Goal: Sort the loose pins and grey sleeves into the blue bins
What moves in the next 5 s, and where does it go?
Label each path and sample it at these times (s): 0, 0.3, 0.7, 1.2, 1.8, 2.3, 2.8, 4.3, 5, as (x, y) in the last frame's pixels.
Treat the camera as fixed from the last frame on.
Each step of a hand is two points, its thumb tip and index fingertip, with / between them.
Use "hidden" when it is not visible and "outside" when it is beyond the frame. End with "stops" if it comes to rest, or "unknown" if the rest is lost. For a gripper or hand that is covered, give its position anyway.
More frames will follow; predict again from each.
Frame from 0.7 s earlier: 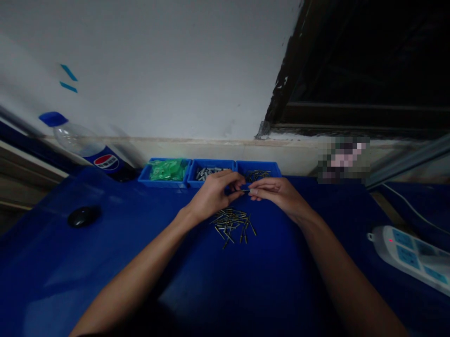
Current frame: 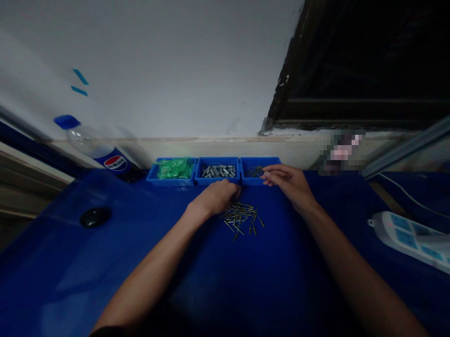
thin metal pin: hidden hidden (248, 193) (256, 177) hidden hidden hidden hidden hidden
thin metal pin: hidden hidden hidden hidden hidden (249, 199) (253, 190) (252, 190) hidden
left hand: (227, 199)/(235, 202) (230, 198)/(237, 201) (239, 194)/(243, 194) (237, 190)/(240, 193) (236, 198)/(235, 202) (237, 198)/(238, 202) (245, 191)/(250, 191) (246, 193)/(249, 191) (238, 196)/(241, 200)
right hand: (264, 175)/(262, 170) (258, 187)/(256, 185) (254, 196)/(252, 191) (261, 189)/(261, 181) (265, 189)/(264, 180) (265, 189)/(265, 180) (257, 196)/(255, 189) (259, 195)/(256, 187) (264, 191)/(262, 180)

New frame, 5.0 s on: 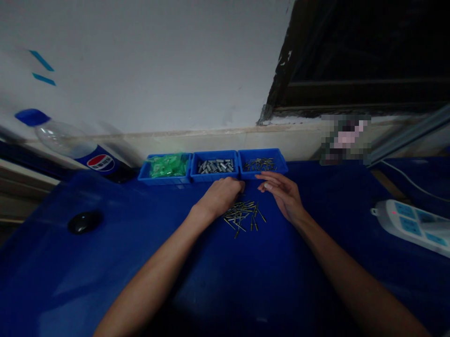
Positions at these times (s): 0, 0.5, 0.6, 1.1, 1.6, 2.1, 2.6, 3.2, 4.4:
thin metal pin: hidden hidden hidden hidden hidden hidden (236, 197) (247, 192) hidden
left hand: (237, 192)/(240, 196) (245, 186)/(250, 183) (247, 187)/(251, 183) (229, 196)/(235, 193) (224, 197)/(228, 198) (222, 200)/(229, 202) (226, 198)/(229, 201) (238, 192)/(242, 192) (233, 201)/(239, 191)
right hand: (265, 186)/(261, 174) (257, 191)/(254, 183) (258, 192)/(254, 185) (263, 186)/(264, 170) (250, 189)/(248, 190) (260, 177)/(257, 178) (258, 185)/(254, 181) (250, 194)/(248, 190) (260, 200)/(258, 202)

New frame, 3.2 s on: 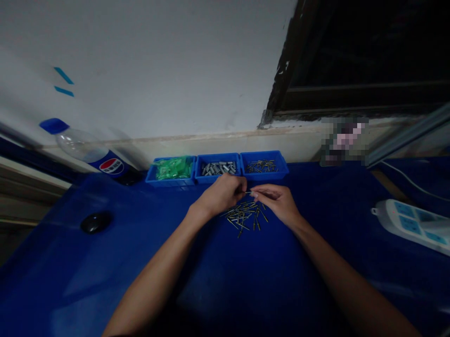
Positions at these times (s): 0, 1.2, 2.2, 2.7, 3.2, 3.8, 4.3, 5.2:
thin metal pin: hidden (256, 201) (250, 196) (250, 195) (252, 188) (250, 193) hidden hidden
left hand: (241, 194)/(244, 194) (236, 202)/(241, 193) (245, 196)/(248, 200) (246, 197)/(251, 199) (246, 189)/(251, 190) (239, 198)/(244, 192) (223, 200)/(233, 201) (222, 199)/(230, 200)
right hand: (252, 195)/(250, 191) (262, 201)/(260, 203) (255, 199)/(254, 201) (253, 197)/(252, 196) (258, 192)/(257, 186) (257, 190)/(256, 189) (266, 185)/(264, 171) (266, 185)/(261, 178)

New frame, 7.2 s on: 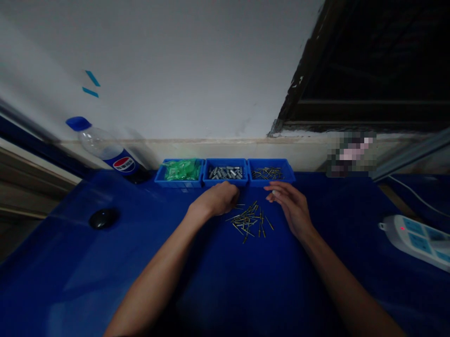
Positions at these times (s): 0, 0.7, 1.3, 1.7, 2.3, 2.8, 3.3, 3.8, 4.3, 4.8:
thin metal pin: (240, 205) (256, 196) hidden hidden hidden hidden hidden hidden hidden hidden
left hand: (229, 204)/(233, 208) (248, 198)/(251, 198) (232, 212)/(239, 211) (234, 207)/(242, 208) (250, 198)/(256, 192) (253, 200)/(256, 195) (213, 208)/(228, 203) (215, 214)/(230, 208) (250, 198)/(258, 195) (258, 196)/(261, 194)
right hand: (273, 192)/(271, 184) (263, 199)/(260, 194) (275, 191)/(276, 176) (274, 192)/(271, 182) (266, 197)/(261, 191) (264, 198)/(261, 195) (278, 190)/(279, 174) (276, 191)/(274, 181) (267, 196)/(265, 193) (263, 198)/(263, 192)

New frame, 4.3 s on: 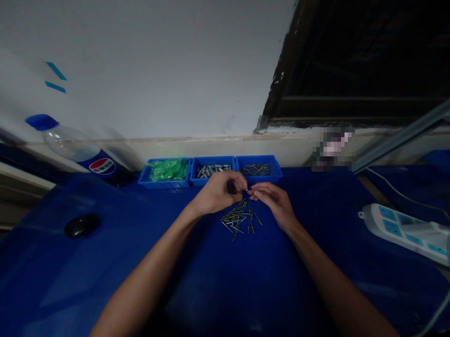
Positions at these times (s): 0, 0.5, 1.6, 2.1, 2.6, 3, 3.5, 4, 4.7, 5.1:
left hand: (238, 196)/(246, 192) (245, 194)/(248, 191) (235, 196)/(244, 190) (243, 195)/(245, 189) (238, 199)/(245, 203) (231, 197)/(244, 193) (251, 194)/(249, 194) (244, 203)/(254, 204) (230, 196)/(235, 199) (238, 204)/(245, 202)
right hand: (255, 193)/(253, 189) (251, 195)/(251, 189) (260, 187)/(258, 180) (256, 188)/(254, 189) (264, 184)/(261, 174) (264, 184)/(259, 178) (254, 193)/(250, 188) (261, 188)/(262, 172) (262, 186)/(259, 179) (259, 187)/(256, 183)

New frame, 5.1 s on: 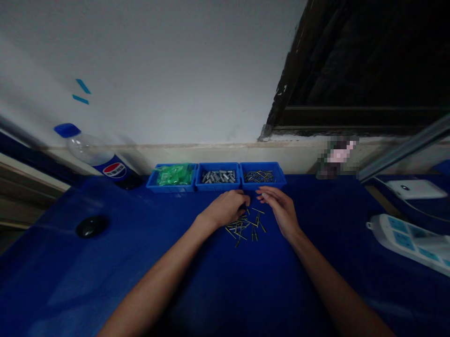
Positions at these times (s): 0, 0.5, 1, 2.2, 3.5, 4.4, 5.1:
left hand: (241, 211)/(249, 209) (249, 211)/(259, 205) (241, 202)/(248, 203) (246, 208)/(250, 214) (248, 210)/(255, 214) (247, 202)/(249, 198) (250, 206)/(252, 207)
right hand: (262, 193)/(259, 189) (268, 192)/(264, 188) (271, 190)/(267, 187) (276, 188)/(272, 182) (274, 191)/(275, 176) (261, 199)/(255, 196) (266, 196)/(267, 179)

